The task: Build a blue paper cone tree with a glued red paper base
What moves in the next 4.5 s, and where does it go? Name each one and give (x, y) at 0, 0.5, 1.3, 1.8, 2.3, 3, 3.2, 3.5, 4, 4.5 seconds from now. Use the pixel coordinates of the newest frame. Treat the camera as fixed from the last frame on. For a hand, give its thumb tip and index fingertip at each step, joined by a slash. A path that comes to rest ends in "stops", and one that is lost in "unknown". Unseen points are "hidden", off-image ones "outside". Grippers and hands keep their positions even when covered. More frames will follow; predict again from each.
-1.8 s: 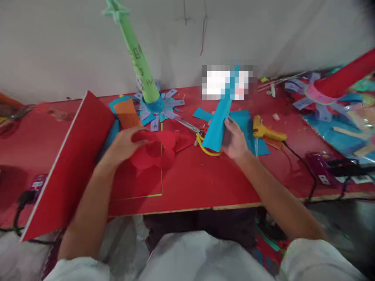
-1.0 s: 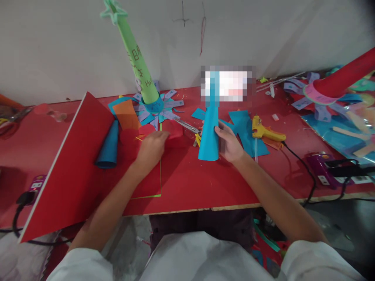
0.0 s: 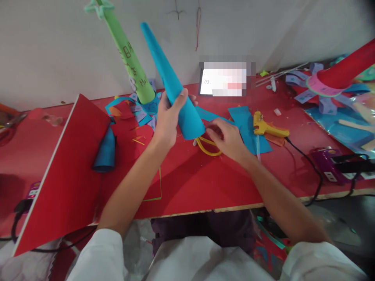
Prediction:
tall blue paper cone: (175, 90) (160, 80) (102, 78) (108, 72) (105, 75) (105, 80) (116, 79) (127, 60) (158, 4) (155, 20)
yellow and red handled scissors: (202, 140) (198, 132) (196, 139) (195, 139) (191, 149) (193, 146) (193, 146) (196, 144) (201, 148) (203, 147)
left hand: (186, 87)/(183, 94) (178, 86)/(171, 83) (74, 48)/(95, 53) (70, 45)/(103, 51) (75, 50)/(89, 45) (74, 55)/(87, 49) (91, 53)/(103, 49) (128, 44)/(123, 27) outside (161, 15)/outside
right hand: (206, 129)/(203, 127) (211, 145)/(207, 131) (205, 150)/(194, 158) (206, 150)/(194, 160) (196, 165)/(200, 165) (193, 161)/(202, 160) (191, 163)/(202, 160) (190, 158)/(200, 157) (198, 164)/(200, 163) (200, 165)/(199, 163)

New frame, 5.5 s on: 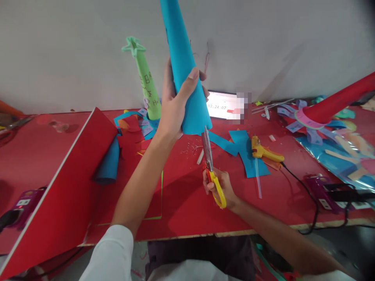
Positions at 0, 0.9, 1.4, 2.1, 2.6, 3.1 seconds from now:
tall blue paper cone: (185, 72) (188, 72) (170, 70) (184, 72) stops
left hand: (196, 68)/(192, 64) (202, 73)/(191, 56) (180, 55)/(174, 63) (200, 67)/(187, 65) (208, 64)/(185, 60) (205, 62)/(193, 62)
right hand: (209, 185)/(206, 183) (199, 181)/(206, 184) (209, 188)/(201, 184) (208, 185)/(204, 182) (208, 185)/(205, 182) (206, 180)/(208, 182)

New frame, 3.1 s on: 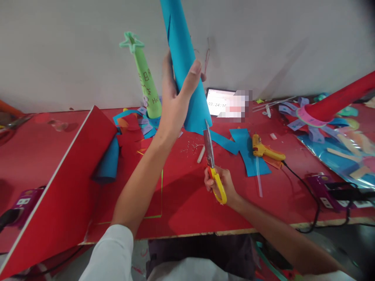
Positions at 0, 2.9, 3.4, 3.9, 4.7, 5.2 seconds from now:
tall blue paper cone: (185, 66) (189, 68) (187, 68) (184, 68) (187, 69) (195, 67)
left hand: (205, 56)/(193, 57) (202, 67)/(193, 58) unknown
right hand: (207, 179)/(209, 181) (213, 181)/(208, 182) (214, 187)/(203, 184) (213, 185)/(205, 182) stops

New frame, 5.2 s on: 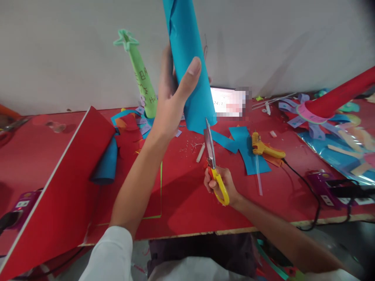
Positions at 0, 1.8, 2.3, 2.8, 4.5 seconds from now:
left hand: (199, 59)/(194, 37) (205, 57)/(195, 62) (204, 59)/(199, 61) (195, 55)/(193, 64) unknown

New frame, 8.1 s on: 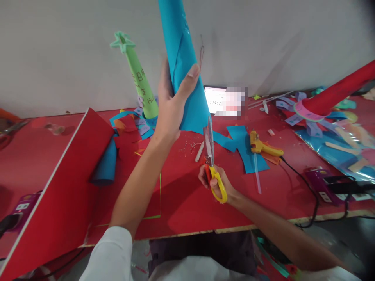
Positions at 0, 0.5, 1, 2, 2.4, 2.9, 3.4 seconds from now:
tall blue paper cone: (183, 66) (182, 65) (184, 66) (174, 62) (178, 63) (184, 65) (184, 65)
left hand: (196, 64)/(186, 44) (194, 65)/(190, 45) (194, 64)/(192, 57) (183, 54)/(174, 40) unknown
right hand: (214, 182)/(205, 180) (212, 182)/(207, 179) (209, 181)/(209, 180) (209, 179)/(204, 177) (207, 180)/(205, 178) (209, 181)/(206, 178) (204, 178)/(206, 177)

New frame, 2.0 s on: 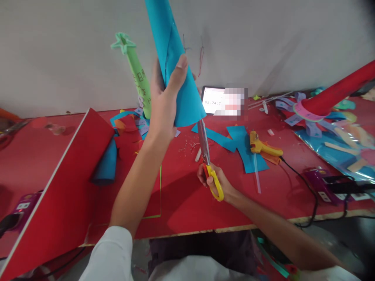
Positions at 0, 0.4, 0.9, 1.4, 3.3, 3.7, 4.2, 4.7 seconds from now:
tall blue paper cone: (175, 62) (179, 64) (185, 66) (184, 66) hidden (189, 66) (181, 63) hidden

